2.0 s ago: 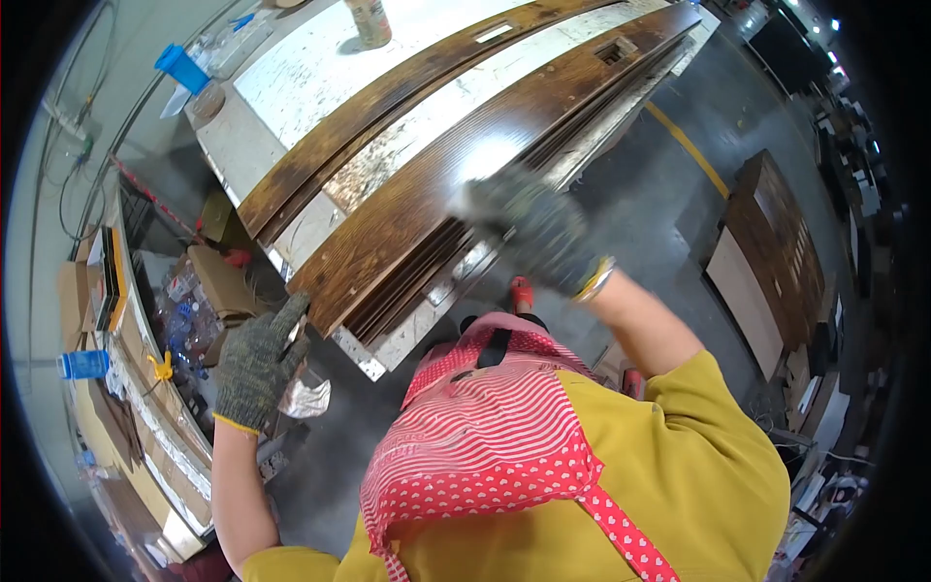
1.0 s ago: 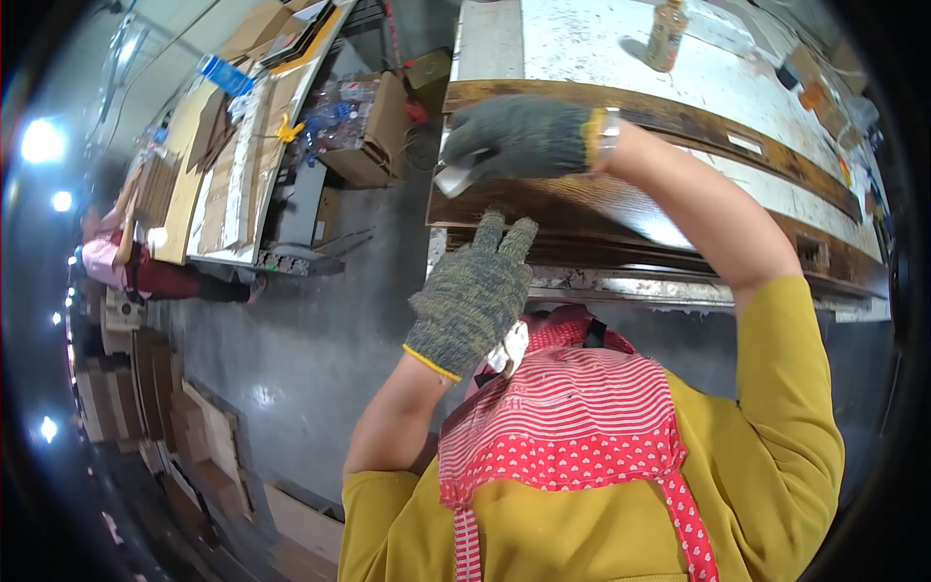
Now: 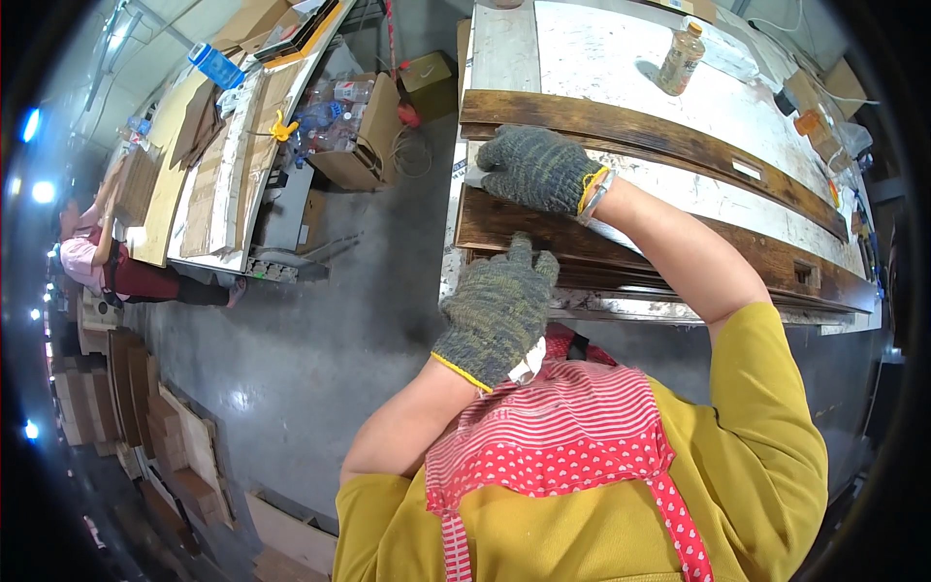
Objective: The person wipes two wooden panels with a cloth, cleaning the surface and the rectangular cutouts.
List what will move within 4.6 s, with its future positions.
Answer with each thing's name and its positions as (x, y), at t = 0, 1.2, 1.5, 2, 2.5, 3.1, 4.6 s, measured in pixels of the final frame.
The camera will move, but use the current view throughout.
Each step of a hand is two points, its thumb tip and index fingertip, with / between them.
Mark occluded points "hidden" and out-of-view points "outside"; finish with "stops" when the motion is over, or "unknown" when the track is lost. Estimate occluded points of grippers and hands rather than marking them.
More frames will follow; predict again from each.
wide brown wooden panel with rectangular cutout: (778, 265) (782, 262) (785, 257) (725, 238) (722, 248) (791, 270) (772, 266)
stained white cloth: (528, 362) (487, 266) (583, 276) (618, 270) (623, 274) (792, 299) (803, 296)
small brown and white sanding block: (476, 176) (707, 212) (737, 207) (793, 242) (804, 249) (828, 257) (861, 269)
left hand: (537, 295)/(537, 263) (522, 221)/(503, 208) (622, 232)/(608, 214) (641, 236)/(626, 224) (652, 234)/(630, 224) (811, 275)/(802, 264) (807, 281)/(798, 278)
right hand: (482, 181)/(490, 169) (714, 217)/(719, 216) (739, 216)/(740, 221) (797, 244)/(797, 242) (806, 255)/(806, 253) (829, 263)/(828, 261) (860, 280)/(859, 277)

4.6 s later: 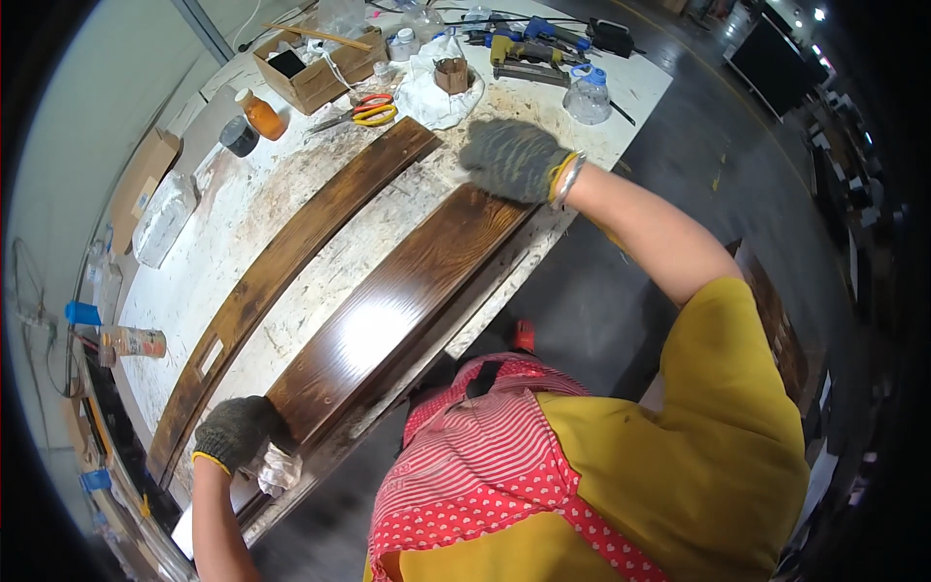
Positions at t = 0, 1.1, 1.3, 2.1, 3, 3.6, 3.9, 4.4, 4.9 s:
wide brown wooden panel with rectangular cutout: (313, 381) (278, 422) stops
stained white cloth: (278, 469) (509, 177) (526, 158) (559, 170) (342, 332) (366, 258) (372, 254) (285, 355) (401, 272)
small brown and white sanding block: (458, 157) (534, 102) (565, 112) (570, 93) (468, 132) (475, 126) (479, 122) stops
left hand: (283, 431)/(279, 433) (484, 127)/(463, 122) (518, 145)/(494, 146) (543, 224)/(554, 193) (364, 371)/(344, 347) (359, 235)/(343, 233) (353, 266)/(342, 265) (279, 374)/(263, 371) (410, 312)/(389, 304)
right hand: (472, 175)/(475, 166) (547, 103)/(529, 103) (566, 124)/(556, 114) (577, 109)/(564, 94) (505, 155)/(474, 121) (502, 149)/(481, 116) (510, 146)/(483, 113) (510, 138)/(485, 109) (512, 136)/(489, 108)

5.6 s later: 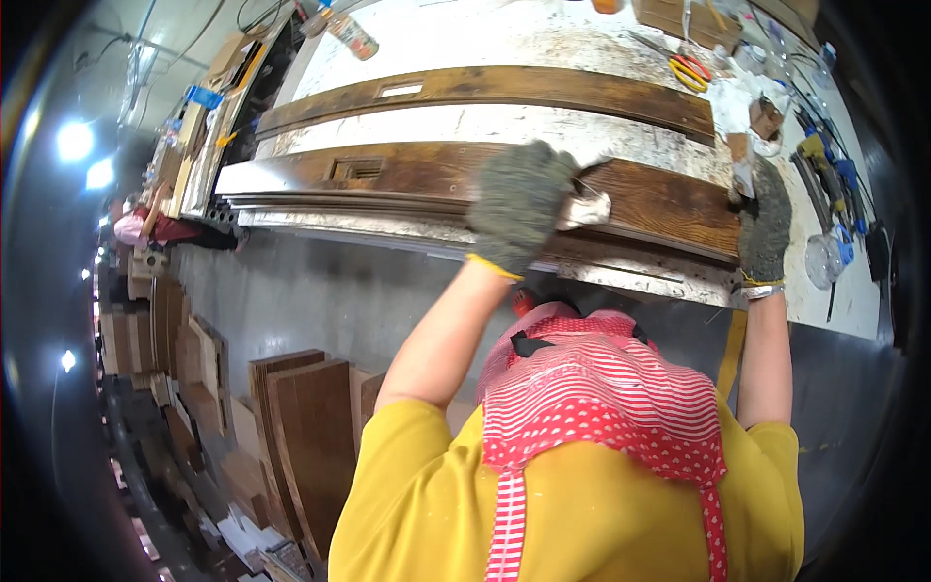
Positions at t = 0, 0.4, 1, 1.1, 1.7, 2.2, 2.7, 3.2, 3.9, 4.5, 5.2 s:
stained white cloth: (582, 201) (527, 198) (597, 189) (544, 178) (315, 184) (285, 171) hidden hidden (268, 162) (269, 169) (215, 190)
small brown and white sanding block: (740, 163) (736, 167) (763, 170) (761, 166) (764, 173) (755, 175) (744, 171) (752, 169) (698, 130) (539, 99) (543, 104)
left hand: (525, 182)/(531, 160) (514, 186)/(512, 172) (576, 204)/(578, 174) (532, 186)/(530, 159) (305, 192)/(303, 183) (290, 187)/(284, 175) (396, 135)/(396, 124) (434, 130)/(431, 124) (269, 174)/(267, 174) (267, 181)/(268, 176) (204, 192)/(205, 189)
right hand: (746, 191)/(752, 159) (735, 208)/(745, 167) (759, 199)/(770, 170) (751, 199)/(760, 164) (775, 198)/(775, 180) (763, 220)/(767, 179) (751, 195)/(751, 174) (764, 195)/(765, 177) (709, 150)/(712, 133) (538, 116)/(550, 100) (544, 123)/(553, 103)

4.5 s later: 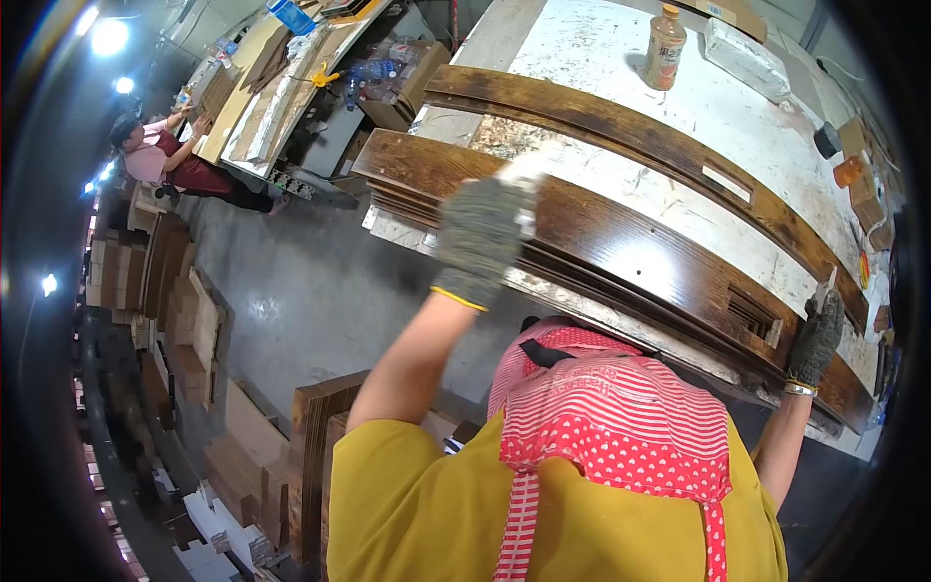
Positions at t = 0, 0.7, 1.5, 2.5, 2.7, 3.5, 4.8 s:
wide brown wooden panel with rectangular cutout: (713, 294) (713, 294) (713, 294) (713, 294) (713, 294) (713, 294) (786, 334)
stained white cloth: (524, 186) (327, 155) (386, 138) (411, 118) (398, 107) (501, 118) (682, 298)
small brown and white sanding block: (828, 287) (821, 284) (817, 293) (815, 294) (814, 295) (814, 288) (856, 340)
left hand: (515, 206)/(514, 197) (304, 152)/(305, 146) (372, 132)/(362, 136) (390, 109)/(384, 105) (384, 94)/(379, 86) (467, 111)/(473, 98) (706, 259)/(709, 248)
right hand: (827, 305)/(830, 289) (819, 304)/(825, 287) (821, 309)/(823, 296) (808, 327)/(818, 297) (811, 325)/(819, 297) (812, 317)/(821, 291) (859, 353)/(850, 344)

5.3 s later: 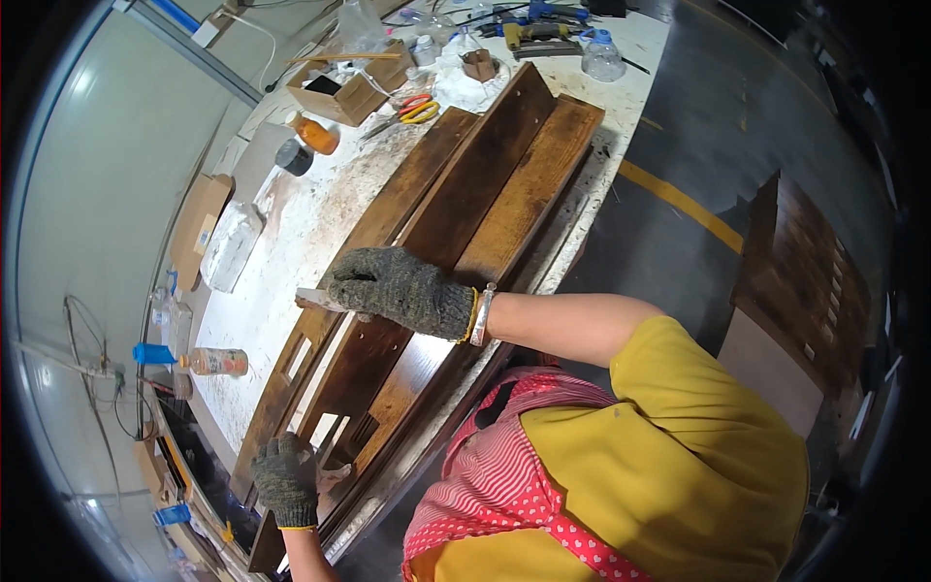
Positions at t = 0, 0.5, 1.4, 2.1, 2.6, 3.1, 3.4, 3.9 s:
wide brown wooden panel with rectangular cutout: (356, 375) (367, 381) (396, 385) (382, 393) (384, 390) stops
stained white cloth: (332, 477) (331, 455) (372, 478) (375, 490) stops
small brown and white sanding block: (317, 300) (325, 290) (464, 259) (563, 95) (622, 126) (605, 138) (614, 120) (538, 242)
left hand: (303, 451)/(289, 440) (314, 465)/(300, 456) (375, 467)/(329, 413) (370, 477)/(318, 428) (369, 477)/(316, 428) (370, 473)/(318, 420) (368, 469)/(320, 417) (369, 465)/(322, 411)
right hand: (332, 296)/(334, 295) (342, 281)/(338, 286) (488, 271)/(467, 256) (573, 97)/(564, 85) (636, 126)/(624, 109) (609, 156)/(608, 127) (614, 140)/(613, 108) (545, 255)/(533, 214)

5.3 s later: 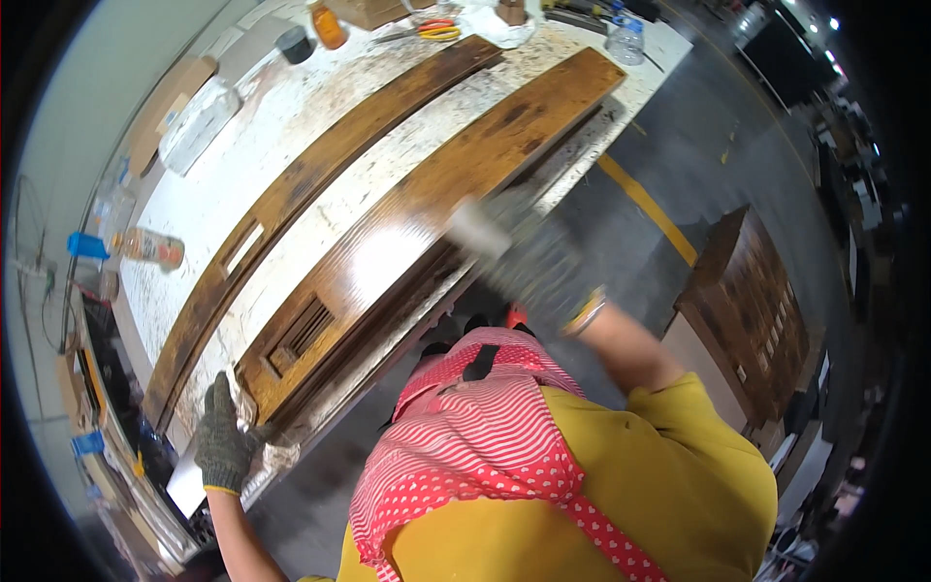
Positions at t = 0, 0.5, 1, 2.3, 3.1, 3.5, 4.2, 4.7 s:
wide brown wooden panel with rectangular cutout: (342, 291) (341, 289) (324, 305) (254, 388) (225, 432) (213, 450) (197, 475) (172, 510)
stained white cloth: (265, 444) (265, 440) (272, 427) (213, 471) (182, 485) (179, 486) (170, 492) (217, 555)
small brown and white sanding block: (476, 230) (412, 291) (369, 325) (290, 397) (235, 462) (207, 498) (195, 508) (164, 484)
left hand: (264, 433)/(218, 372) (265, 434)/(217, 373) (273, 422)/(222, 368) (222, 475)/(186, 430) (180, 478)/(169, 457) (177, 480)/(166, 458) (164, 484)/(151, 462) (208, 541)/(191, 525)
right hand: (476, 241)/(478, 204) (434, 299)/(422, 259) (388, 336)/(376, 300) (296, 410)/(289, 387) (238, 470)/(228, 457) (220, 505)/(208, 492) (207, 511)/(198, 504) (160, 491)/(163, 474)

